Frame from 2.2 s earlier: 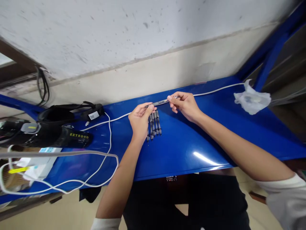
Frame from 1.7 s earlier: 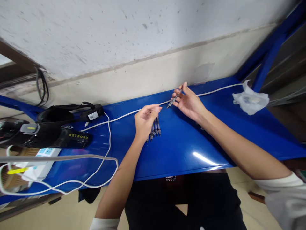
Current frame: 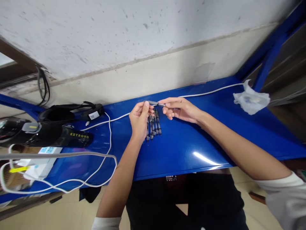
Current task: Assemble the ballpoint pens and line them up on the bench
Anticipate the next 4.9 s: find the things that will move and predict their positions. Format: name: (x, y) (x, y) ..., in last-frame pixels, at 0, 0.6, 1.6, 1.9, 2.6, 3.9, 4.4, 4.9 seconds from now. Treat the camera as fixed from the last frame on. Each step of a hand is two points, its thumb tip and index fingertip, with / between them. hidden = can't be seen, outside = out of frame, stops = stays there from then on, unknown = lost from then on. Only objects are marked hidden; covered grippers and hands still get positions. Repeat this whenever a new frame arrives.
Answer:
grey ballpoint pen: (159, 104) (173, 106) (159, 124) stops
grey ballpoint pen: hidden hidden hidden hidden (167, 90) (161, 112) stops
left hand: (149, 103)/(151, 105) (142, 101)/(145, 101) (171, 119)/(171, 119) (168, 119)/(170, 118) (162, 113)/(164, 111) (157, 106)/(154, 112) (158, 107)/(155, 107) (159, 107)/(156, 110)
right hand: (166, 106)/(160, 104) (168, 100)/(170, 101) (177, 107)/(187, 108) (188, 118)/(197, 116) (181, 102)/(181, 102) (165, 116)/(168, 119) (166, 116)/(168, 118) (167, 115)/(165, 116)

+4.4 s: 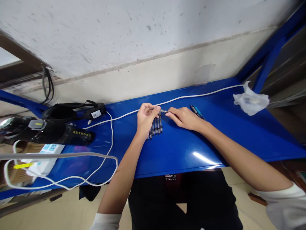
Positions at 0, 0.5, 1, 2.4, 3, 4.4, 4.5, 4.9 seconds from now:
grey ballpoint pen: (163, 111) (162, 111) (163, 112) (159, 107) (152, 105) (164, 117) (165, 117) (159, 109)
left hand: (160, 107)/(156, 107) (160, 107)/(157, 110) (164, 109)/(161, 112) (155, 104)/(155, 103) (151, 103)/(150, 102) (168, 119)/(171, 115) (168, 119)/(172, 115) (161, 109)/(164, 102)
right hand: (167, 115)/(169, 117) (168, 115)/(166, 115) (167, 115)/(168, 115) (169, 111)/(169, 112) (170, 110)/(169, 110) (174, 190)/(167, 190) (178, 186)/(170, 184) (182, 171)/(173, 167)

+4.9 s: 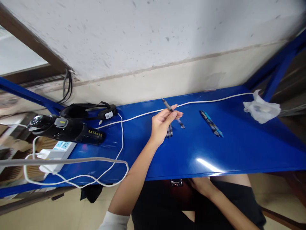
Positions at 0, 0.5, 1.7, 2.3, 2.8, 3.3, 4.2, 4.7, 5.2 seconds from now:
grey ballpoint pen: (174, 113) (174, 114) (166, 110) (167, 110) (169, 110) stops
left hand: (177, 113)/(178, 107) (178, 114)/(179, 111) (172, 110)/(173, 108) (171, 108)/(172, 108) (171, 108)/(171, 105) (170, 109)/(171, 107) (168, 108)/(166, 106) (167, 108)/(164, 102) (165, 107)/(164, 106)
right hand: (189, 177)/(180, 172) (187, 178)/(181, 174) (175, 119)/(176, 121) (176, 118)/(177, 120) (176, 118)/(177, 120) (177, 117)/(173, 116) stops

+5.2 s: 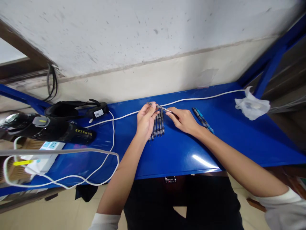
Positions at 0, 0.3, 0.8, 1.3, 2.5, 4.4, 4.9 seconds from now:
grey ballpoint pen: (162, 109) (161, 108) (162, 108) (162, 108) (198, 103) (200, 103) (201, 102)
right hand: (168, 114)/(166, 114) (168, 114)/(166, 114) (168, 114)/(166, 114) (168, 114)/(169, 121) (214, 83)/(205, 101) (212, 87)/(205, 102) (215, 86)/(206, 102)

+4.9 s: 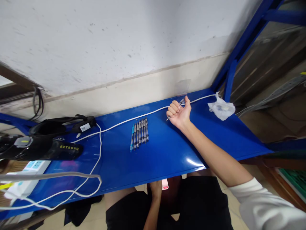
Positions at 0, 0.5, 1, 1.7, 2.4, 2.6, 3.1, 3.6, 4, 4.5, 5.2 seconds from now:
grey ballpoint pen: (176, 109) (173, 110) (164, 106) (161, 113) (155, 124) (152, 129) stops
grey ballpoint pen: (176, 122) (176, 122) (176, 122) (176, 122) (176, 122) (176, 122) (179, 126) (180, 123) (171, 117) (139, 114) (139, 115)
left hand: (159, 173)/(160, 172) (160, 176)/(158, 174) (157, 176)/(158, 175) (156, 175)/(156, 173) (158, 181)/(159, 177) (160, 183)/(163, 179) (156, 197)/(159, 192) (149, 152)/(153, 150) (154, 130)/(156, 121) (137, 113)/(139, 110) (138, 113)/(137, 109)
right hand: (185, 94)/(181, 108) (173, 97)/(177, 107) (151, 118)/(152, 108) (149, 127)/(153, 121) (148, 136)/(153, 131) (148, 145)/(150, 135) (180, 129)/(183, 125) (187, 128)/(188, 128) (176, 123)/(173, 122) (143, 113)/(146, 120) (144, 116)/(146, 120)

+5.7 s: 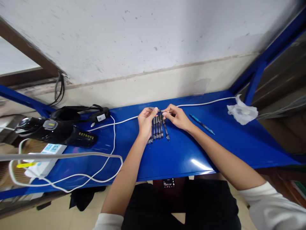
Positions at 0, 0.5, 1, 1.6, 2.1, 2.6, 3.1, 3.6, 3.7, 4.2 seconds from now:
left hand: (158, 109)/(155, 111) (155, 107)/(154, 114) (157, 108)/(155, 110) (153, 106)/(154, 109) (142, 104)/(146, 104) (152, 106)/(153, 105) (146, 105)/(146, 105) (158, 108)/(159, 107) stops

